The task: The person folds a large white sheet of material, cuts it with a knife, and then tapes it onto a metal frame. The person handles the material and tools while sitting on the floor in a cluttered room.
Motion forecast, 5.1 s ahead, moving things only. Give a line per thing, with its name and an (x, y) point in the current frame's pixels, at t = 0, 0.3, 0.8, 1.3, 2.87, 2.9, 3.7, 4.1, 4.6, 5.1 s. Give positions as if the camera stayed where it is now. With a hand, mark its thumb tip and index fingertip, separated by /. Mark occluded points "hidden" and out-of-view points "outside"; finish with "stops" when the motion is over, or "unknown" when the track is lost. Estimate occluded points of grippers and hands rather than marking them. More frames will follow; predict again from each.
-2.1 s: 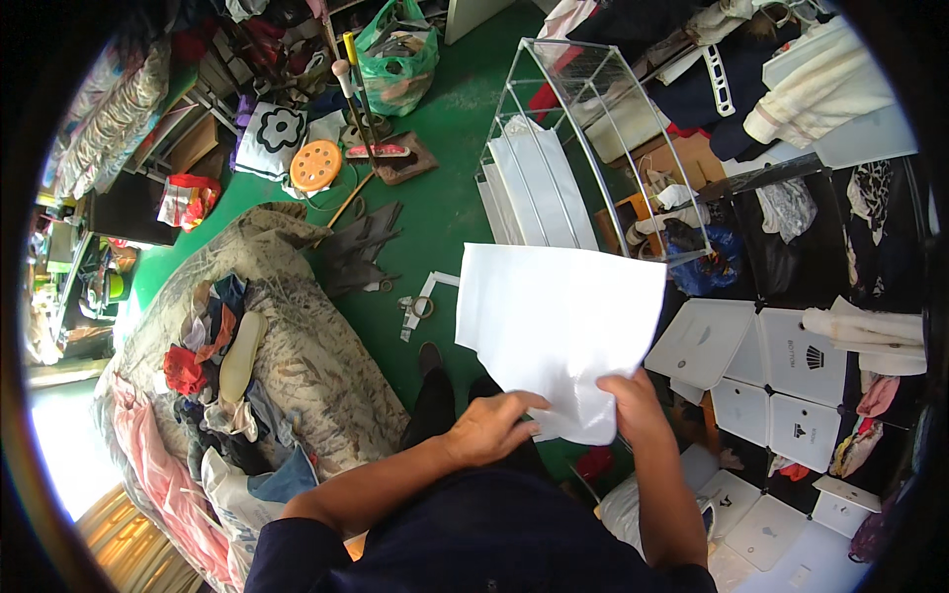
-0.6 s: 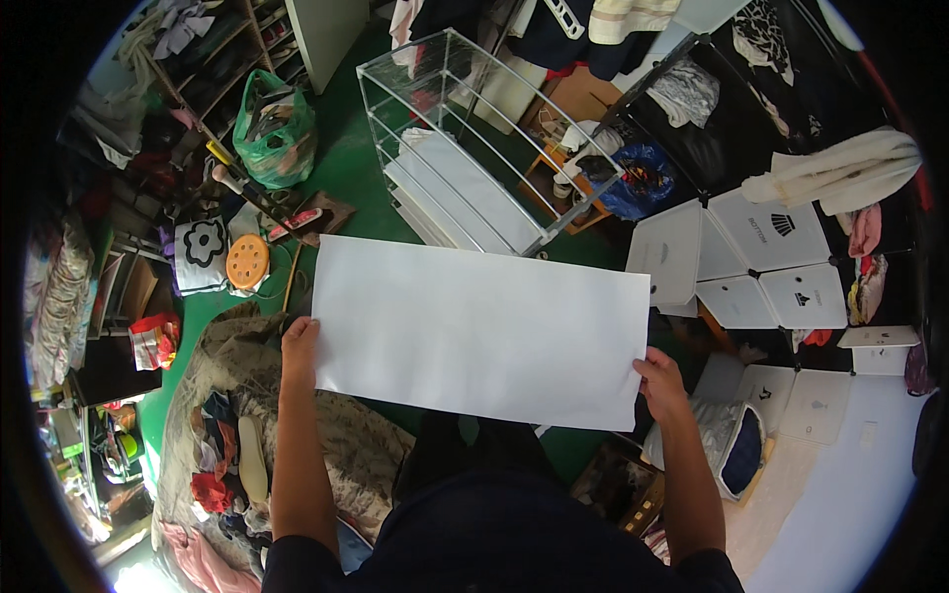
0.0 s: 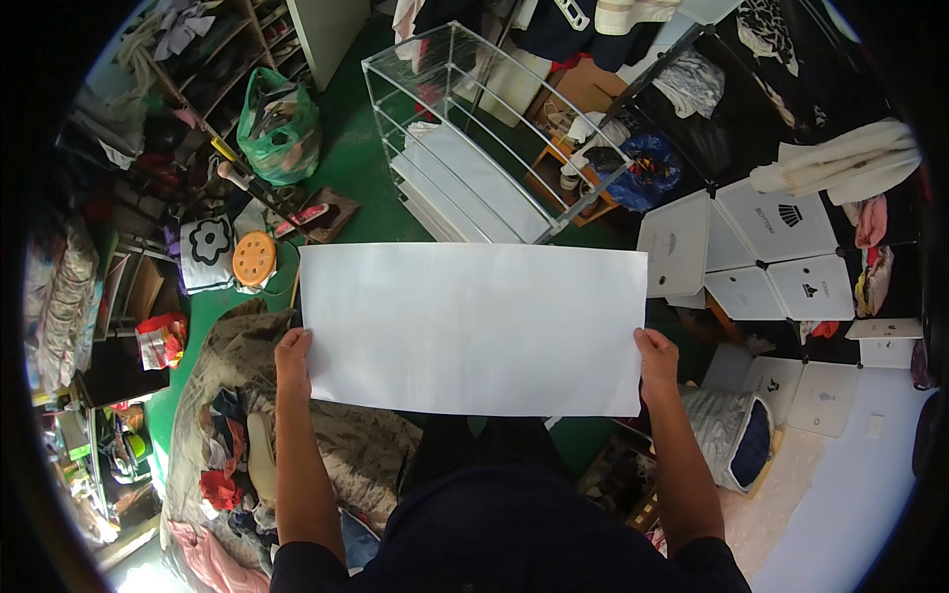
large white sheet: (474, 329) (472, 343) (500, 347) (562, 354) (701, 282) (701, 280) (677, 249) (665, 250) (668, 270) (636, 247)
left hand: (308, 332)/(312, 335) (319, 339)/(323, 343) (353, 335)/(353, 338) (429, 331)/(424, 317) (560, 244)/(564, 230) (562, 242)/(568, 229) (520, 248)/(522, 249) (548, 231)/(548, 235) (561, 268)/(546, 261) (533, 227)/(528, 226)
right hand: (636, 332)/(630, 336) (627, 349)/(623, 352) (635, 375)/(632, 374) (674, 363)/(671, 358) (731, 291)/(727, 285) (732, 288)/(729, 283) (750, 267)/(751, 256) (758, 278)/(761, 267) (747, 274)/(751, 258) (735, 295)/(736, 283)

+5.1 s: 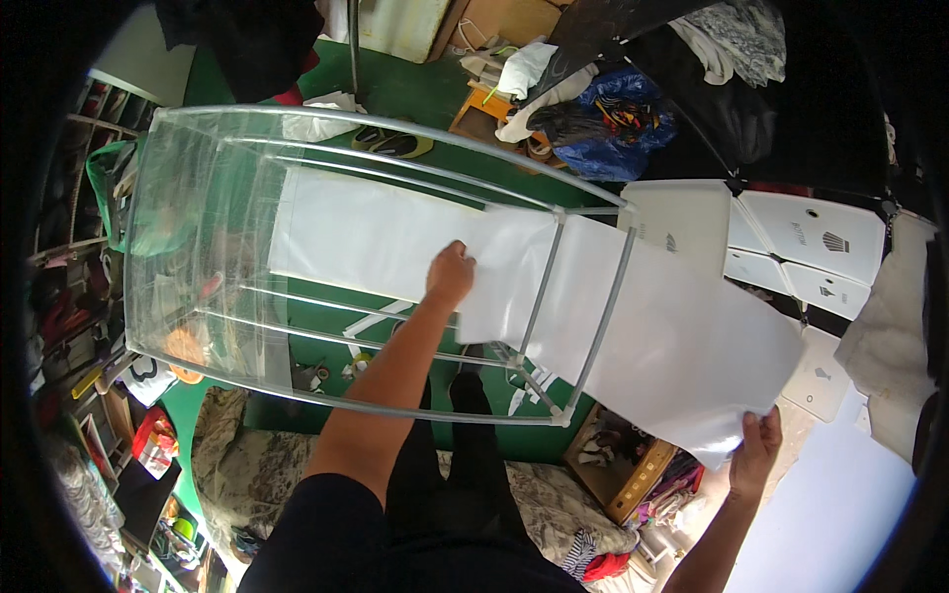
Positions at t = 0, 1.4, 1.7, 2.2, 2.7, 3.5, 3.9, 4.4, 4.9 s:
large white sheet: (623, 319) (368, 239) (364, 226) (371, 204) (370, 200) (336, 193) (346, 194) (372, 195) (374, 190)
left hand: (468, 260)/(462, 258) (215, 213)/(213, 206) (203, 221)/(201, 212) (219, 198)/(220, 192) (231, 199)/(232, 192) (209, 197)/(210, 195) (211, 199)/(216, 191) (218, 191)/(222, 192) (231, 188)/(234, 195)
right hand: (746, 415)/(752, 394) (510, 271)/(514, 271) (504, 264)/(506, 263) (514, 258)/(515, 257) (512, 261)/(511, 263) (494, 270)/(493, 277) (494, 271)/(496, 279) (506, 275)/(504, 276) (508, 274)/(506, 275)

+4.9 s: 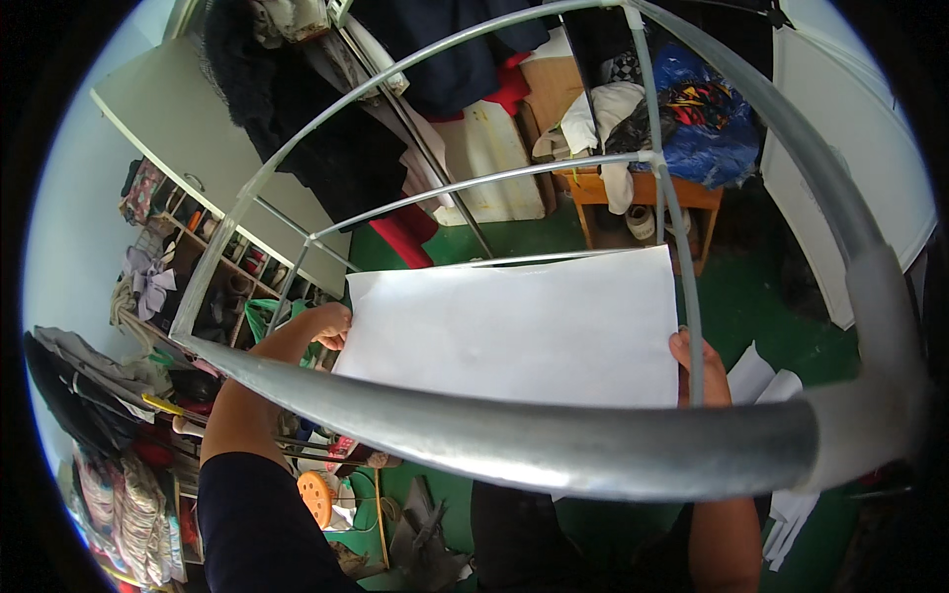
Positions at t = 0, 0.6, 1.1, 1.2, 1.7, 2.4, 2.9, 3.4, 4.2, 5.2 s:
large white sheet: (512, 334) (504, 339) (530, 350) (535, 349) (524, 388) (512, 398) stops
yellow roll of clear packing tape: (513, 562) (513, 562) (513, 562) (513, 562) (513, 562) (513, 562) (513, 562) (519, 566) (400, 592) hidden
left hand: (349, 328)/(353, 336) (338, 334)/(338, 341) (339, 330)/(326, 336) (323, 330)/(308, 333) (325, 294)/(328, 289) (315, 507)/(310, 502) outside (553, 574)/(537, 567) outside unknown
right hand: (675, 337)/(673, 342) (664, 333)/(646, 332) (669, 332)/(659, 337) (660, 334)/(652, 338) (673, 333)/(659, 355) (717, 362)/(715, 369) (642, 468)/(644, 466) (610, 489)/(612, 489) (549, 563)/(549, 555) unknown

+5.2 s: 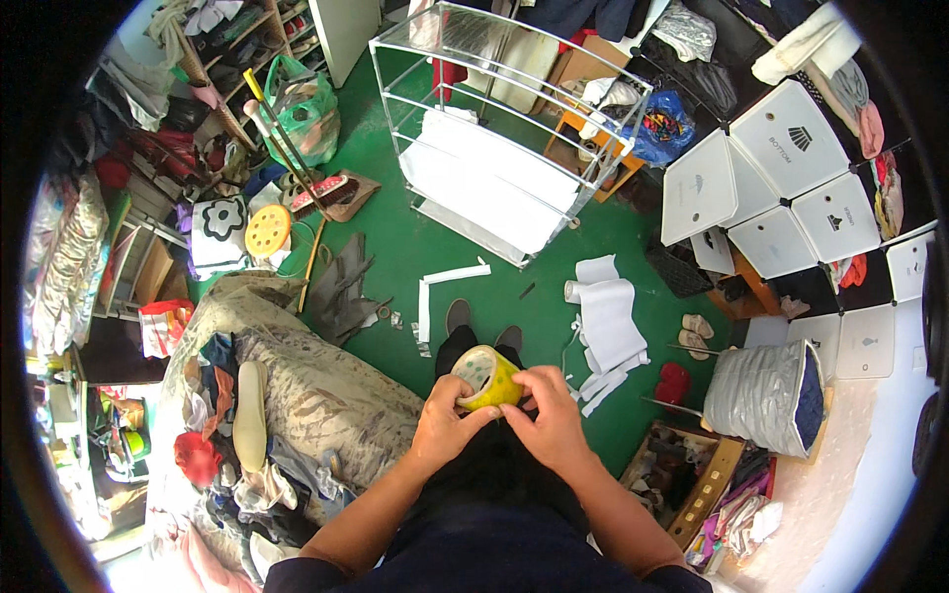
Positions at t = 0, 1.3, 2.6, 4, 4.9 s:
yellow roll of clear packing tape: (488, 380) (528, 431) (495, 434) (502, 449) (493, 460)
left hand: (491, 412)/(467, 400) (490, 449)/(481, 410) (462, 430)/(479, 381) (460, 427)/(487, 395) (442, 418)/(495, 404)
right hand: (508, 408)/(517, 380) (542, 426)/(547, 418) (506, 444)/(500, 425) (512, 448)/(509, 435) (519, 454)/(511, 442)

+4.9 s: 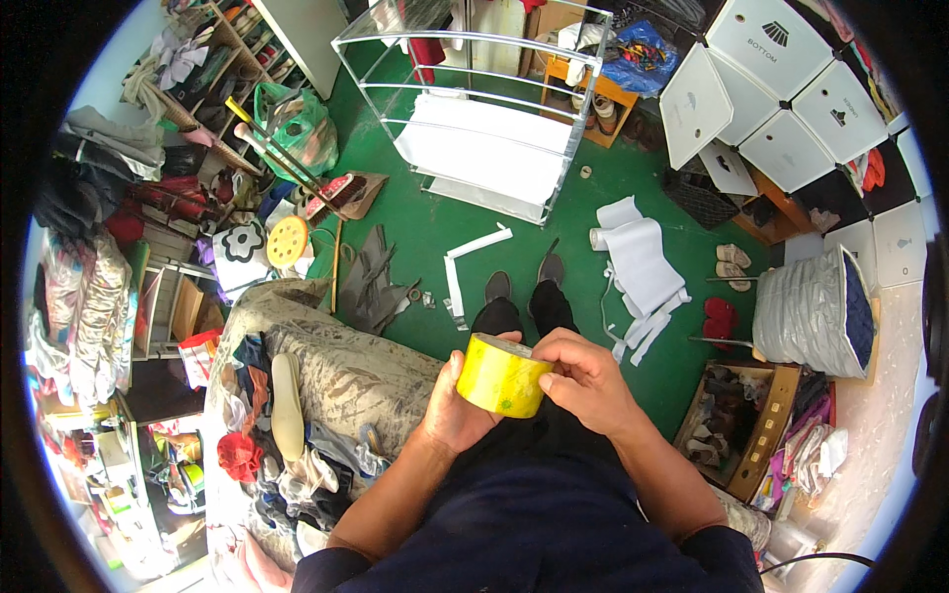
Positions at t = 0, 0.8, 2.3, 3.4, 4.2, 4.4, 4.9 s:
yellow roll of clear packing tape: (503, 377) (498, 351) (511, 389) (511, 388) (508, 370) stops
left hand: (452, 348)/(514, 334) (508, 379)/(478, 302) (507, 404)/(521, 338) (511, 397)/(520, 343) (505, 372)/(503, 325) stops
right hand: (544, 381)/(534, 369) (537, 365)/(539, 346) (548, 407)/(558, 390) (548, 407)/(556, 392) (548, 382)/(556, 378) stops

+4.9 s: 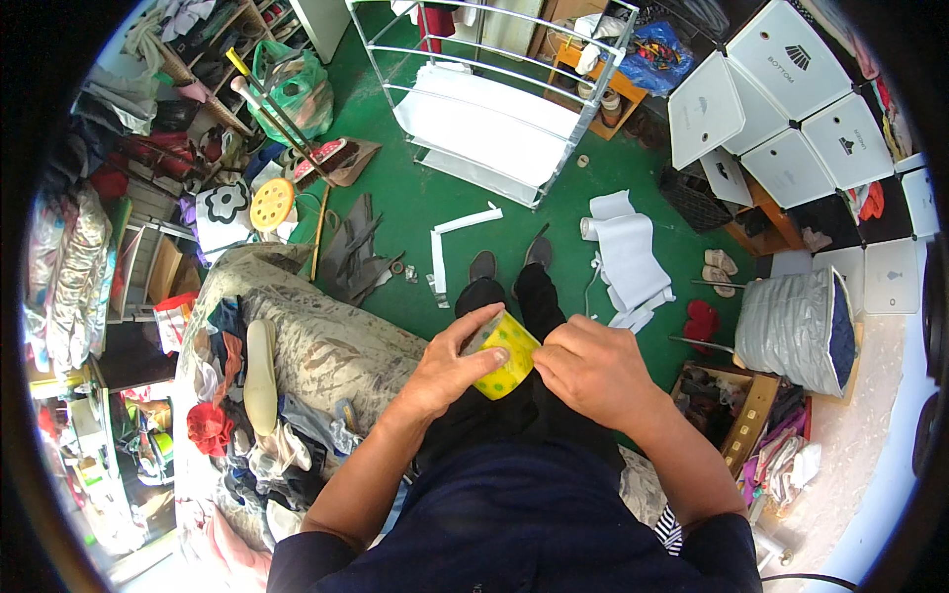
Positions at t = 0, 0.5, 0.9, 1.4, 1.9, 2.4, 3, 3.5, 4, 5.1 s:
yellow roll of clear packing tape: (503, 356) (504, 360) (505, 361) (512, 371) (498, 388) (485, 397) (508, 386) (533, 344) (532, 369) (470, 452)
left hand: (500, 355)/(499, 310) (505, 358)/(509, 316) (504, 357)/(510, 318) (509, 372)/(519, 326) (479, 380)/(517, 349) (446, 350)/(524, 372) (474, 316)/(534, 339) (543, 379)/(527, 316) (541, 389)/(544, 348) outside/(592, 569)
right hand: (545, 368)/(556, 367) (550, 360)/(558, 357) (544, 369)/(553, 362) (558, 344)/(568, 341) (574, 350)/(564, 353) (554, 371)/(546, 359) (547, 395)/(548, 384) (566, 356)/(575, 350) (575, 350)/(581, 344) outside

